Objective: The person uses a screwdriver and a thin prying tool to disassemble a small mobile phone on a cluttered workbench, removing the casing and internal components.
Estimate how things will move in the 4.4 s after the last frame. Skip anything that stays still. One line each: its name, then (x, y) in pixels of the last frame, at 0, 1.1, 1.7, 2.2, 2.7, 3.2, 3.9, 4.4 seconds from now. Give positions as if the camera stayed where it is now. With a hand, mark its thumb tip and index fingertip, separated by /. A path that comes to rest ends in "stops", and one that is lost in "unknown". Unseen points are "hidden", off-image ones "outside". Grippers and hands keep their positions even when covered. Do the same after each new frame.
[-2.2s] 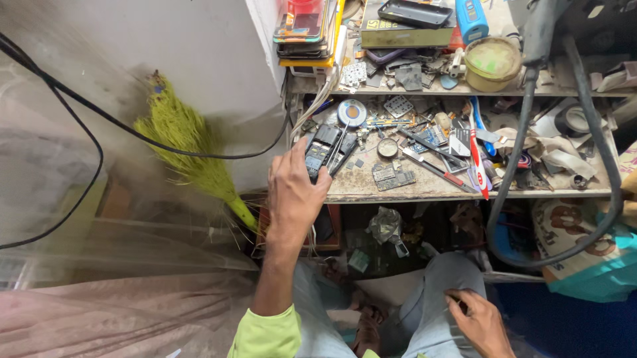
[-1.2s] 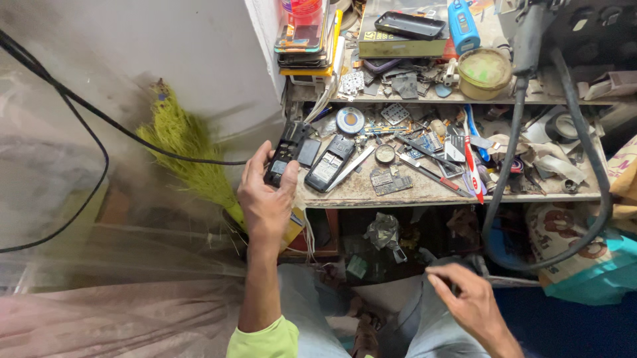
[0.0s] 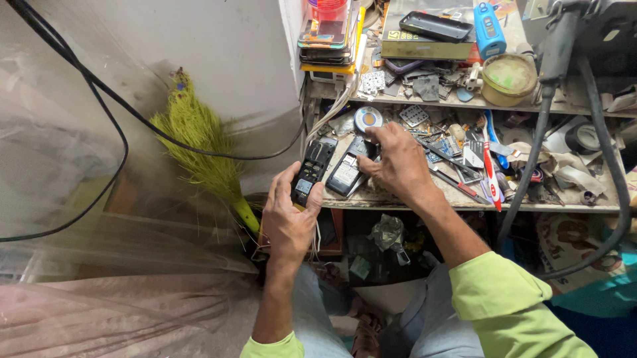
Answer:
small black mobile phone with open back: (312, 172) (357, 171) (368, 174) (368, 171) (385, 175) (401, 223) (396, 233) (324, 168)
left hand: (322, 186)/(297, 164) (367, 203)/(323, 162) (383, 215)/(341, 168) (382, 209)/(350, 170) (391, 212)/(380, 188) (387, 252)/(393, 236) (396, 247)/(401, 236) (338, 189)/(337, 160)
right hand: (358, 158)/(370, 131) (373, 155)/(365, 134) (383, 152)/(372, 138) (387, 151)/(378, 133) (397, 179)/(385, 165) (408, 234)/(403, 217) (404, 239)/(400, 221) (489, 208)/(492, 195)

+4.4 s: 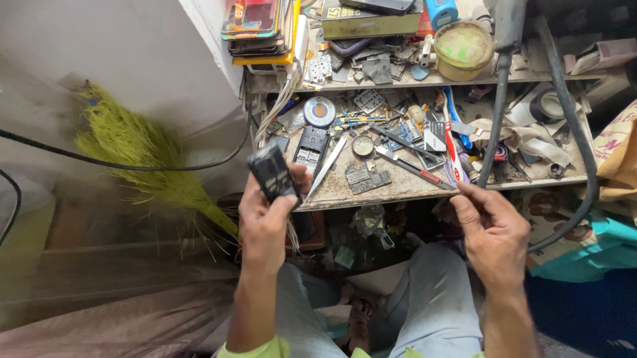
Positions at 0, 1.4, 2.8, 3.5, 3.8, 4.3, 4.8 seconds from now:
small black mobile phone with open back: (275, 176) (277, 175) (290, 180) (299, 182) (307, 182) (314, 180) (317, 177)
small screwdriver with purple handle: hidden hidden (323, 155) (338, 167) (345, 167) (358, 170) (358, 167)
left hand: (292, 197)/(289, 165) (251, 162)/(290, 167) (274, 166)/(290, 138) (290, 171)/(294, 139) (300, 173)/(303, 141) (309, 171)/(313, 140) (312, 167)/(318, 140)
right hand: (456, 199)/(460, 184) (465, 174)/(479, 167) (339, 159)/(345, 150) (347, 171)/(349, 156) (358, 177)/(353, 160) (366, 179)/(368, 156) (369, 177)/(372, 154)

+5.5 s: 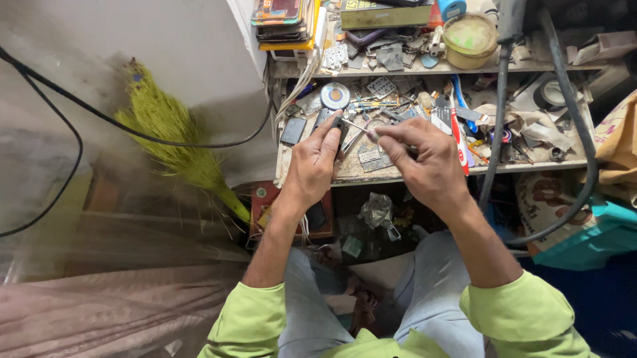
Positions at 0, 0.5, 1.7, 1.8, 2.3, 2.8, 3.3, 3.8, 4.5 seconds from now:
small black mobile phone with open back: (337, 142) (338, 142) (307, 156) (320, 155) (335, 153) (336, 153) (336, 153) (339, 152) (341, 150)
small screwdriver with purple handle: (373, 135) (378, 128) (408, 99) (433, 99) (378, 136) stops
left hand: (336, 131)/(339, 110) (336, 132)/(341, 115) (304, 146)/(318, 143) (319, 149)/(330, 136) (337, 149)/(332, 115) (340, 149)/(335, 114) stops
right hand: (379, 145)/(378, 127) (382, 134)/(380, 122) (411, 100)/(409, 101) (435, 102)/(434, 100) (387, 144)/(387, 130) (374, 138)/(374, 128) (371, 140)/(369, 127) (370, 142)/(372, 125) (375, 144)/(375, 128)

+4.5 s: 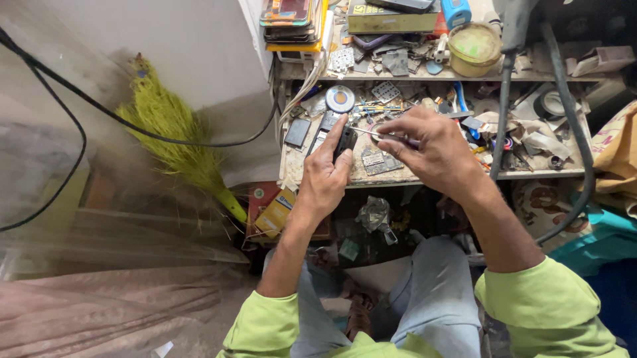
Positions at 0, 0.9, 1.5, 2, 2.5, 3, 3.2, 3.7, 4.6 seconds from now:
small black mobile phone with open back: (344, 151) (344, 149) (346, 148) (322, 151) (315, 160) (319, 156) (318, 155) (325, 156) (331, 155)
small screwdriver with purple handle: (383, 136) (379, 126) (374, 125) (373, 126) (390, 113) (372, 139) (371, 140) (371, 139) (376, 140)
left hand: (348, 153)/(343, 115) (349, 149)/(344, 114) (351, 155)/(350, 120) (323, 153)/(318, 117) (317, 150)/(315, 120) (305, 135)/(333, 133) (302, 135)/(332, 134) (315, 142)/(335, 132) (327, 142)/(339, 133)
right hand: (380, 146)/(380, 130) (373, 135)/(372, 120) (359, 136)/(362, 125) (368, 135)/(372, 128) (390, 123)/(399, 100) (374, 140)/(373, 127) (374, 142)/(374, 128) (373, 144)/(373, 134) (371, 145)/(375, 136)

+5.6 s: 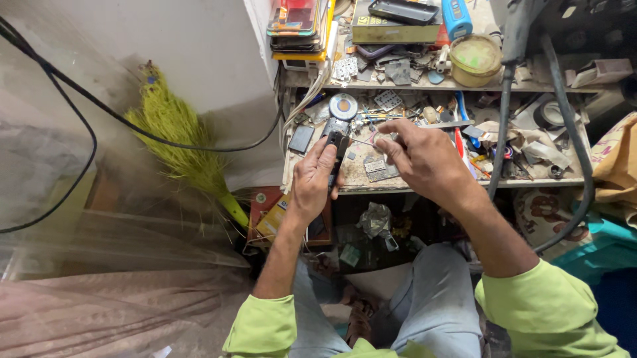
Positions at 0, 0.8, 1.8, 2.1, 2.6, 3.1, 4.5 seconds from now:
small screwdriver with purple handle: (383, 147) (383, 143) (382, 131) (368, 131) (370, 127) (376, 127) (384, 146)
right hand: (378, 143)/(381, 130) (377, 146)/(386, 129) (375, 135)/(377, 125) (351, 145)/(354, 133) (352, 142)/(356, 142) (375, 126)/(379, 126) (381, 145)/(381, 136)

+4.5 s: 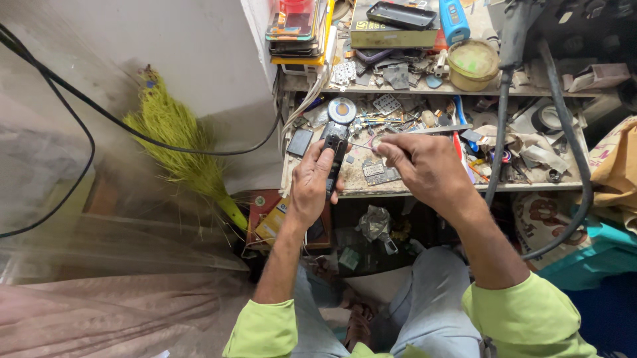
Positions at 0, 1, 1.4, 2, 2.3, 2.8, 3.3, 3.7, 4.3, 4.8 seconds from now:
small screwdriver with purple handle: (382, 150) (366, 134) (367, 133) (369, 134) (378, 147) (380, 152) (380, 150) (382, 150) (381, 137) (365, 136)
right hand: (379, 149)/(379, 141) (347, 146)/(350, 139) (347, 149)/(350, 147) (353, 146)/(358, 138) (376, 153)/(376, 140) (378, 155)/(377, 142) (374, 149)/(376, 138) (376, 158)/(375, 143) (374, 145)/(376, 133) (348, 147)/(349, 142)

